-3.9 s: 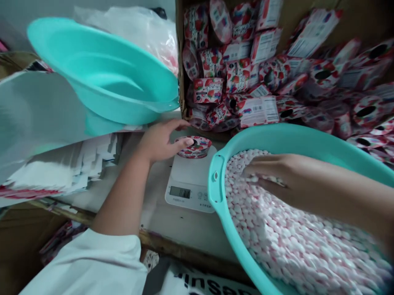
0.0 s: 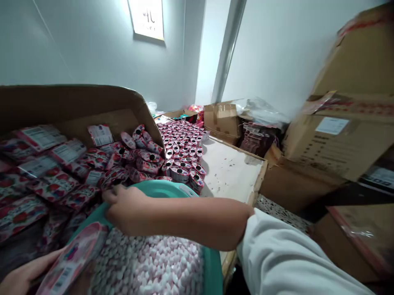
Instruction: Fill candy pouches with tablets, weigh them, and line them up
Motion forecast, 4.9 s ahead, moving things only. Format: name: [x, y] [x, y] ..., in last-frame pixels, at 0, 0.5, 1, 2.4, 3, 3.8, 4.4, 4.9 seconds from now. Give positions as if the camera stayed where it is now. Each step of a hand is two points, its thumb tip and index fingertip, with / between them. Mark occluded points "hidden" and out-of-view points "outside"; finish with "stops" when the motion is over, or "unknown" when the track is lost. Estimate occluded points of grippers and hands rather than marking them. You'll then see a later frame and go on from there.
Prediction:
strawberry-print candy pouch: hidden hidden [86, 260] [86, 265] [88, 277] [94, 262] [100, 264] [92, 277]
handful of pink-white tablets: hidden hidden hidden hidden [103, 241] [132, 258] [150, 269] [98, 257]
right hand: [116, 219]/[112, 217] [139, 256]/[145, 255] unknown

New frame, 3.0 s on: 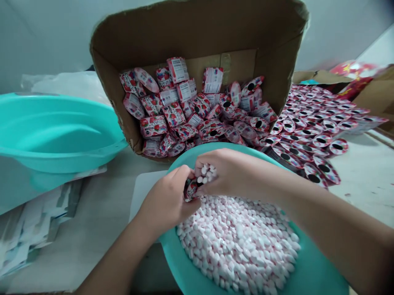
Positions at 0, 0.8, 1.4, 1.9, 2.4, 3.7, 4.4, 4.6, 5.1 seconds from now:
strawberry-print candy pouch: [191, 188] [197, 181] [198, 185] [195, 190] [198, 185] [200, 188] [200, 187] [200, 189] [196, 192]
handful of pink-white tablets: [207, 173] [218, 200] [226, 217] [205, 182] hidden hidden hidden [226, 235] [215, 183]
left hand: [194, 197]/[196, 183] [192, 191]/[189, 177] [193, 194]/[191, 183] [195, 198]/[190, 188] [193, 196]/[190, 183] [195, 197]/[195, 185] [193, 197]/[192, 186] stops
right hand: [203, 190]/[201, 178] [242, 285]/[210, 210] [227, 232]/[223, 223] [207, 200]/[203, 191] unknown

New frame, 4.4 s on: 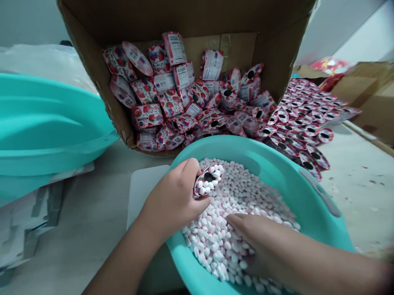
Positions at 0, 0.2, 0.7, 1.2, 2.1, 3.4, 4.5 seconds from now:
handful of pink-white tablets: hidden [237, 228] [226, 176] hidden hidden hidden hidden
right hand: [230, 234]/[213, 209] [234, 224]/[225, 216] [223, 186]/[215, 181] [224, 178]/[219, 188] [226, 179]/[212, 173] [247, 174]/[228, 187] [247, 166]/[230, 170]

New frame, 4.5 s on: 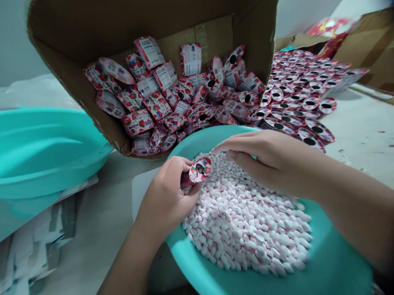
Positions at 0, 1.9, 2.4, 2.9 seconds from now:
strawberry-print candy pouch: [197, 172] [136, 188] [135, 180] [169, 161]
left hand: [192, 181]/[193, 175] [80, 177]/[101, 164] [142, 189]/[142, 176] [163, 171]/[173, 143]

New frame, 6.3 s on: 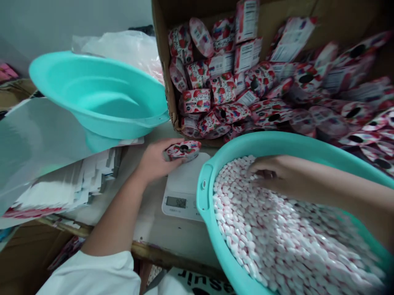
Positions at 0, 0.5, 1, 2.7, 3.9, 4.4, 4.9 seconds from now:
strawberry-print candy pouch: [183, 151] [253, 149] [236, 158] [185, 161] stops
left hand: [184, 160]/[184, 143] [236, 158]/[270, 132] [226, 164]/[255, 148] [180, 150]/[180, 143] [178, 144]/[177, 141] [176, 147]/[176, 140] [172, 143]/[172, 139]
right hand: [250, 181]/[248, 181] [267, 188]/[259, 186] [271, 194]/[267, 192] unknown

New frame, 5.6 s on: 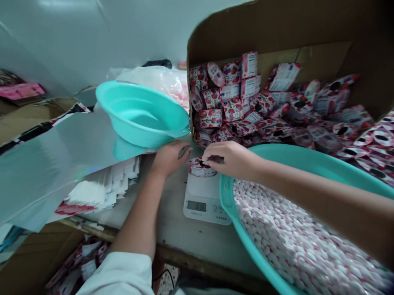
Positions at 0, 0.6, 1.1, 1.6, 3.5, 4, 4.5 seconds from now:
left hand: [190, 149]/[191, 147] [190, 154]/[188, 151] [191, 156]/[189, 153] [189, 155]/[185, 156] [194, 141]/[195, 139] unknown
right hand: [209, 160]/[204, 165] [249, 178]/[247, 181] unknown

